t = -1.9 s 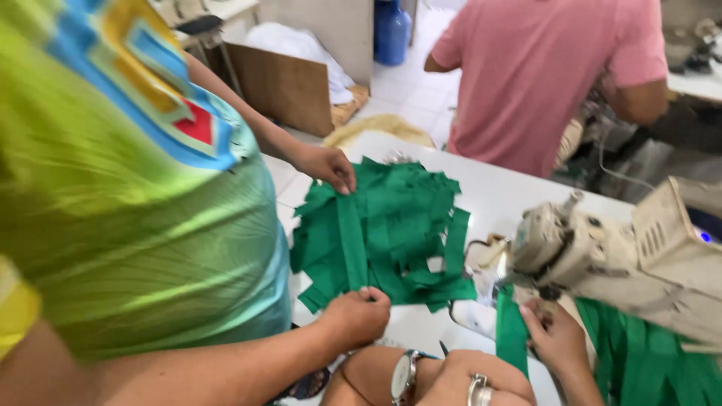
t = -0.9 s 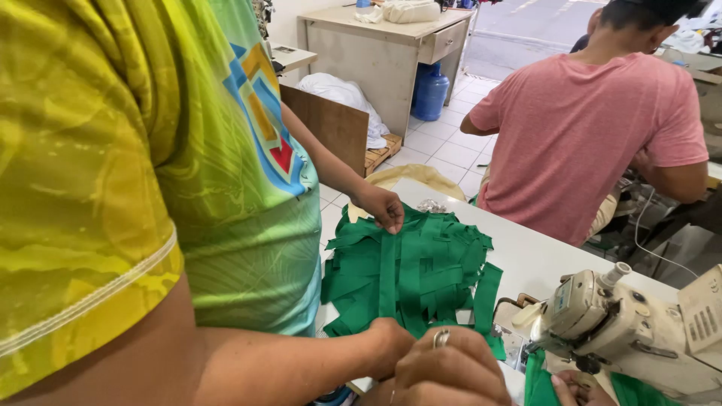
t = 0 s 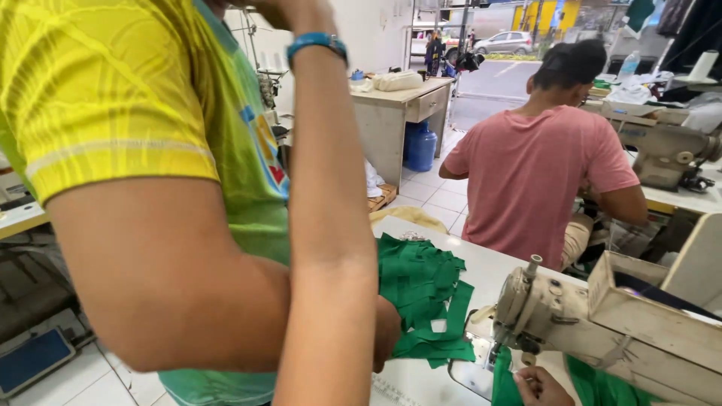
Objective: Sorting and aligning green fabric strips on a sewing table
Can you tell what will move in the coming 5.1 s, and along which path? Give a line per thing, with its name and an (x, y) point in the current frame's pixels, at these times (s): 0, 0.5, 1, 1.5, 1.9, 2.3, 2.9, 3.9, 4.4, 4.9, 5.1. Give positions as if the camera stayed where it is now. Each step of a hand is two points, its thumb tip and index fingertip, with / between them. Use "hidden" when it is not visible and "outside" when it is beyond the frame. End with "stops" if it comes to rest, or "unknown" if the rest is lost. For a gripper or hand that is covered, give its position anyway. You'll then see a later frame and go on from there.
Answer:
green fabric strip: (508, 389) outside outside outside outside outside outside outside outside outside outside
left hand: (615, 19)/(580, 47) (664, 197)/(660, 192) (477, 279)/(475, 283) (447, 288)/(447, 289) (448, 293)/(448, 294) (446, 289)/(446, 290) (448, 290)/(449, 291) (452, 290)/(450, 293) (451, 292)/(450, 293) (455, 297)/(455, 296) (458, 306)/(459, 300)
right hand: (515, 376)/(518, 382) (518, 386)/(521, 394) (522, 388)/(522, 390) (529, 394)/(532, 405) (527, 402)/(528, 398) (522, 399)/(522, 393) (530, 405)/(525, 392) (529, 404)/(530, 394) (522, 394)/(523, 390) (521, 397)/(525, 395) (524, 400)/(527, 398)

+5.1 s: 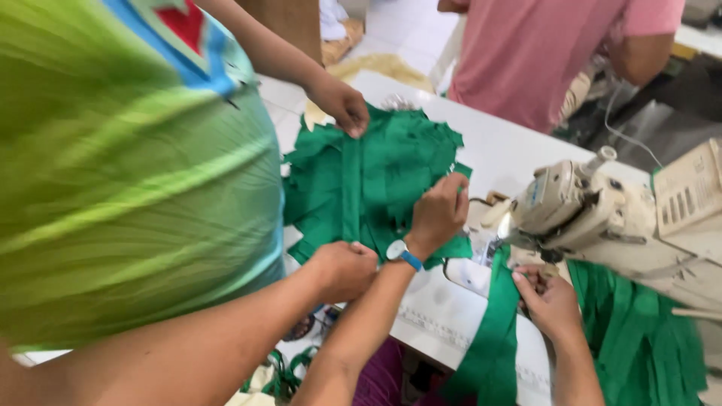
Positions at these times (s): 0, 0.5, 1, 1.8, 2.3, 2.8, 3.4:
green fabric strip: (492, 327) (494, 304) (493, 299) (487, 326) (489, 331) (491, 334) (512, 326)
left hand: (464, 193)/(466, 186) (461, 209)/(457, 206) (461, 211)/(457, 209) (464, 216)/(458, 214) (464, 218)/(458, 216) (477, 220)/(472, 218) (470, 225)/(466, 227)
right hand: (516, 276)/(517, 273) (515, 271)/(513, 267) (514, 272)/(510, 269) (514, 277)/(517, 271) (514, 278)/(517, 274) (518, 280)/(520, 276) (588, 291)/(582, 290)

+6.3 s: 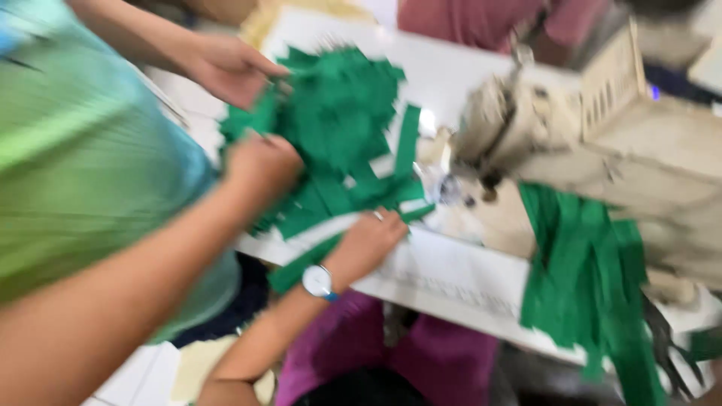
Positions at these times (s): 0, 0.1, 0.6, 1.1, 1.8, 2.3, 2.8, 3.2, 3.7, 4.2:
green fabric strip with stitched edge: (322, 257) (320, 258) (338, 235) (331, 236) (324, 244) (321, 256) (334, 253) (320, 259) (322, 261) (325, 264)
left hand: (394, 233)/(396, 237) (395, 235)/(399, 235) (410, 229)/(406, 211) (409, 218)/(402, 215) (401, 212)/(403, 214) (287, 165)/(302, 175) (422, 224)/(418, 207) (406, 218)/(411, 206) (401, 218)/(410, 203) (402, 214)/(404, 208)
right hand: (638, 320)/(626, 307) (575, 278)/(565, 267) (502, 220)/(505, 193) (483, 246)/(492, 215) (419, 203)/(407, 202) (504, 314)/(502, 289) (677, 398)/(683, 366) (660, 335)/(665, 305) (645, 325)/(652, 309) (661, 330)/(673, 304)

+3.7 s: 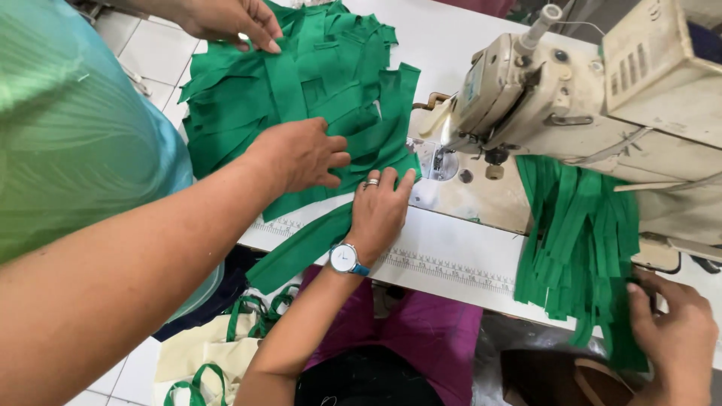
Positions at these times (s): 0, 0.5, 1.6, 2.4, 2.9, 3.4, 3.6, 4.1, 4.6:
green fabric strip with stitched edge: (316, 239) (319, 242) (425, 250) (436, 254) (437, 256) (449, 248) (449, 250) (436, 236) (439, 259)
left hand: (399, 190)/(409, 174) (400, 186)/(403, 179) (404, 193)/(408, 193) (432, 184)/(429, 181) (439, 173)/(432, 170) (435, 149)/(428, 131) (439, 161)/(431, 154) (426, 197)/(432, 153) (427, 242)/(432, 215)
right hand: (637, 289)/(643, 273) (649, 292)/(662, 267) (553, 279)/(559, 262) (453, 227)/(444, 220) (431, 228)/(438, 212) (437, 200)/(439, 185) (435, 201)/(439, 183) (439, 217)/(447, 189) (482, 234)/(482, 219)

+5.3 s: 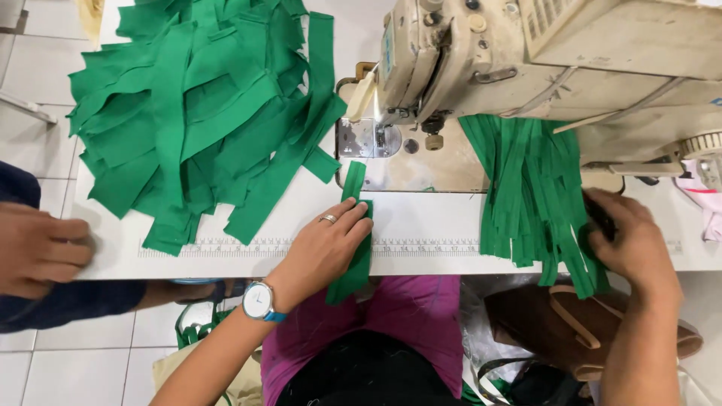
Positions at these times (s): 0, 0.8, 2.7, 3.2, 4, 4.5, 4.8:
green fabric strip with stitched edge: (357, 237) (359, 232) (382, 289) (432, 303) (324, 318) (143, 233) (151, 226)
black scissors: (598, 214) (632, 178) hidden (636, 210) stops
left hand: (355, 233)/(366, 226) (348, 235)/(360, 225) (374, 276)/(377, 270) (426, 313)/(425, 297) (319, 309)/(327, 312) (162, 245)/(167, 253) (216, 288)/(202, 289)
right hand: (596, 228)/(593, 188) (619, 191)/(630, 197) unknown

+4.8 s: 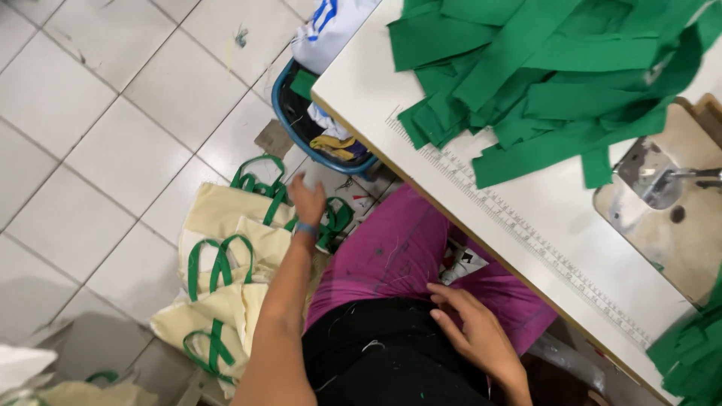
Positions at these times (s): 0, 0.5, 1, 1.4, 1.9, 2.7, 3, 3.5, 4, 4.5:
wide green fabric strip: hidden hidden hidden (575, 221) (594, 172) (567, 157) (529, 149) (687, 120) (596, 182) (543, 219)
narrow green zipper strip: hidden hidden hidden hidden hidden (600, 273) (582, 297) (592, 294) (592, 299) (599, 296)
left hand: (314, 180)/(300, 171) (392, 100)/(394, 89) (561, 143)/(559, 145) (572, 270)/(562, 259) (583, 198)/(591, 164) (532, 156)/(552, 145) (543, 208)/(546, 206) outside (714, 273)/outside (545, 316)/(561, 309)
right hand: (434, 314)/(428, 287) (459, 346)/(453, 317) (553, 401)/(551, 374) (707, 394)/outside outside (667, 233)/(671, 223) (667, 233)/(688, 222) (656, 238)/(663, 242) (643, 242)/(657, 242) (650, 244)/(658, 242)

